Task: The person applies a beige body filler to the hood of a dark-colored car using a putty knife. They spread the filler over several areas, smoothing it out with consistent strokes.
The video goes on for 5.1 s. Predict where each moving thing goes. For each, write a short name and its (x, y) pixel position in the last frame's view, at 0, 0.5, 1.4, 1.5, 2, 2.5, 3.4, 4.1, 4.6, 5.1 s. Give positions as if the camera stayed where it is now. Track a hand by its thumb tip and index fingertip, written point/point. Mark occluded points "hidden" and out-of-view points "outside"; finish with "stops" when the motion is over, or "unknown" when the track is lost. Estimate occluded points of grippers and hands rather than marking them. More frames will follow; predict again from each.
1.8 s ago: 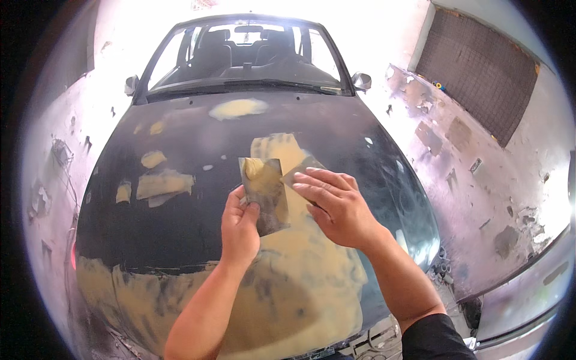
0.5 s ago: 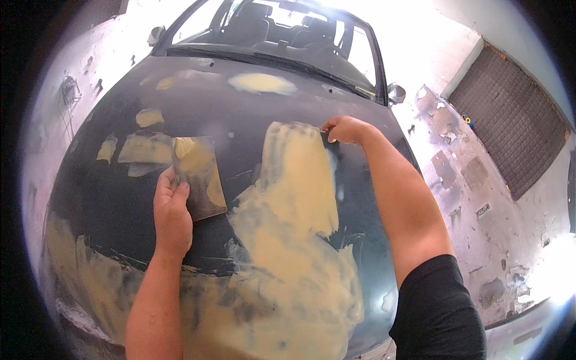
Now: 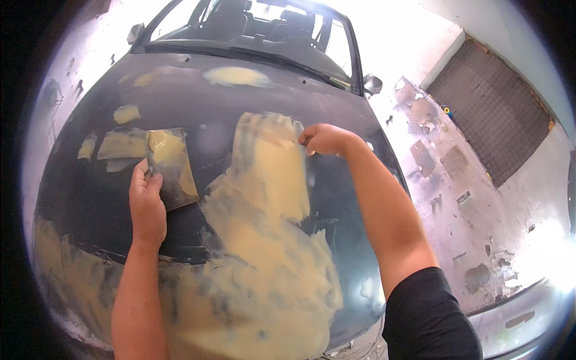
putty scraper with black grip: (304, 140) (308, 182) (297, 124) (296, 128) (297, 122) (319, 172) (297, 126) (320, 202) (309, 156) (336, 181)
right hand: (307, 153)/(299, 143) (317, 197)/(307, 182) (304, 131)/(293, 122) (304, 137)/(293, 128) (304, 129)/(294, 122) (330, 185)/(318, 171) (302, 136)/(296, 125) (329, 211)/(314, 199) (316, 166)/(305, 155) (344, 192)/(327, 177)

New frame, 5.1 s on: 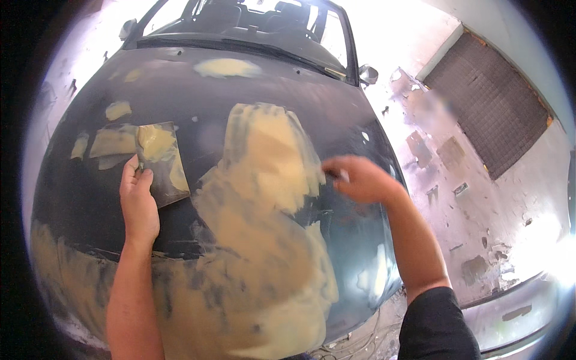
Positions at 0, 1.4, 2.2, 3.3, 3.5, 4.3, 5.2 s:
rectangular metal filler palette: (162, 164) (165, 164) (164, 163) (288, 270) (321, 282) (415, 312) (376, 320)
putty scraper with black grip: (332, 173) (300, 125) (325, 165) (341, 280) (389, 286) (389, 310) (453, 312)
left hand: (144, 169)/(145, 152) (147, 169)/(149, 152) (148, 166)/(149, 149) (270, 293)/(259, 246) (301, 297)/(304, 261) (404, 339)/(408, 304) (363, 328)/(374, 309)
right hand: (340, 184)/(323, 168) (309, 134)/(296, 123) (332, 176)/(327, 166) (339, 292)/(341, 277) (401, 291)/(414, 251) (400, 306)/(410, 275) (443, 320)/(475, 303)

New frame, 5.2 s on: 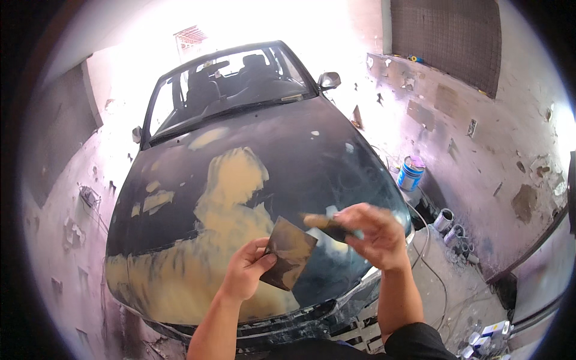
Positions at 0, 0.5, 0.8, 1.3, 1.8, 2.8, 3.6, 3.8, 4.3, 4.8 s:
rectangular metal filler palette: (287, 253) (285, 245) (271, 244) (181, 219) (153, 212) stops
putty scraper with black grip: (329, 226) (330, 208) (300, 211) (275, 205) (207, 175) (194, 180) (202, 180) (202, 169) (206, 173) (196, 178)
left hand: (272, 257)/(276, 240) (272, 252)/(274, 235) (262, 250)/(260, 231) (174, 228)/(170, 218) (146, 215)/(146, 211) stops
right hand: (347, 243)/(348, 209) (335, 229)/(327, 203) (307, 237)/(292, 225) (285, 222)/(270, 198) (212, 177)/(205, 172) (198, 181)/(194, 177) (208, 183)/(204, 179) (204, 172)/(203, 168) (209, 179)/(206, 171) (195, 181)/(200, 178)

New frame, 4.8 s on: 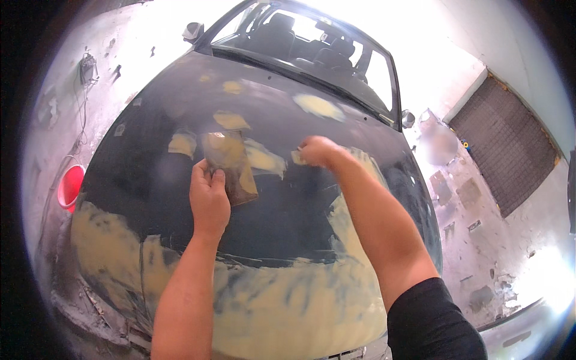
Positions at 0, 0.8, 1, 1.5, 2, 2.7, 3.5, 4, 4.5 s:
rectangular metal filler palette: (229, 168) (228, 170) (228, 170) (228, 171) (229, 172) (228, 172) (229, 171) (226, 169) (283, 196)
putty scraper with black grip: (301, 150) (293, 163) (305, 175) (310, 165) (320, 155) (297, 158) (316, 150) (353, 177) (425, 268)
left hand: (217, 170)/(215, 160) (217, 171)/(213, 162) (216, 170)/(212, 160) (214, 172)/(212, 161) (217, 170)/(214, 161) (215, 170)/(213, 161) (215, 171)/(213, 161) (213, 169)/(206, 158) (274, 198)/(275, 185)
right hand: (302, 155)/(302, 153) (301, 168)/(291, 157) (316, 183)/(301, 172) (315, 176)/(306, 164) (324, 162)/(317, 152) (312, 162)/(289, 157) (326, 157)/(316, 146) (358, 193)/(350, 172) (417, 281)/(425, 258)

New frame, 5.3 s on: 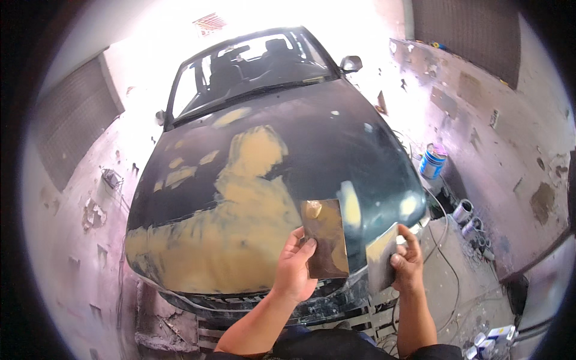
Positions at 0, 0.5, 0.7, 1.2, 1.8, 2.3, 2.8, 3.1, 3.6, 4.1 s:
rectangular metal filler palette: (325, 238) (358, 249) (355, 244) (351, 274) (336, 283) (339, 262) (288, 257) (256, 265) stops
putty scraper with black grip: (383, 258) (405, 267) (380, 278) (376, 272) (371, 270) (372, 245) (365, 235) (346, 210) (324, 199) (320, 212)
left hand: (311, 240)/(314, 225) (348, 253)/(350, 231) (347, 262)/(344, 229) (343, 281)/(356, 263) (328, 279)/(341, 264) (328, 268)/(332, 249) (277, 264)/(275, 247) (250, 267)/(249, 255) (243, 265)/(243, 255) (245, 268)/(245, 258)
right hand: (388, 259)/(395, 227) (411, 264)/(417, 239) (389, 279)/(404, 251) (386, 273)/(400, 241) (378, 292)/(369, 271) (373, 270)/(366, 251) (371, 252)/(363, 227) (358, 221)/(341, 206) (335, 204)/(323, 195) (331, 225)/(318, 214)

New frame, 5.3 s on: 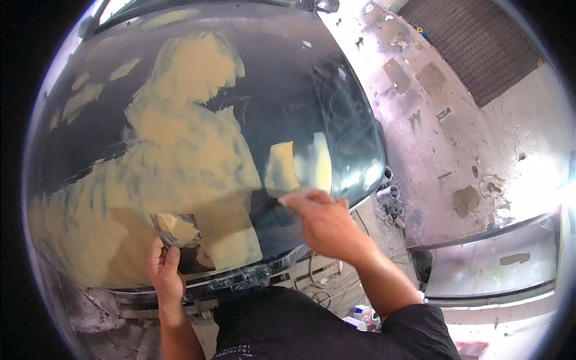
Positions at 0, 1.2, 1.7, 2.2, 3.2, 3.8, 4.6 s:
rectangular metal filler palette: (182, 243) (181, 243) (181, 241) (240, 234) (199, 233) (196, 239) (196, 240)
putty scraper with black grip: (295, 199) (308, 152) (305, 201) (289, 236) (323, 165) (306, 182) (295, 131)
left hand: (172, 247)/(169, 230) (170, 249)/(166, 233) (171, 248)/(167, 232) (226, 243)/(221, 223) (191, 240)/(187, 224) (184, 248)/(178, 231) (187, 245)/(182, 229)
right hand: (310, 218)/(290, 197) (319, 168)/(303, 146) (315, 226)/(296, 206) (299, 262)/(286, 239) (331, 184)/(320, 156) (317, 200)/(299, 183) (311, 140)/(297, 126)

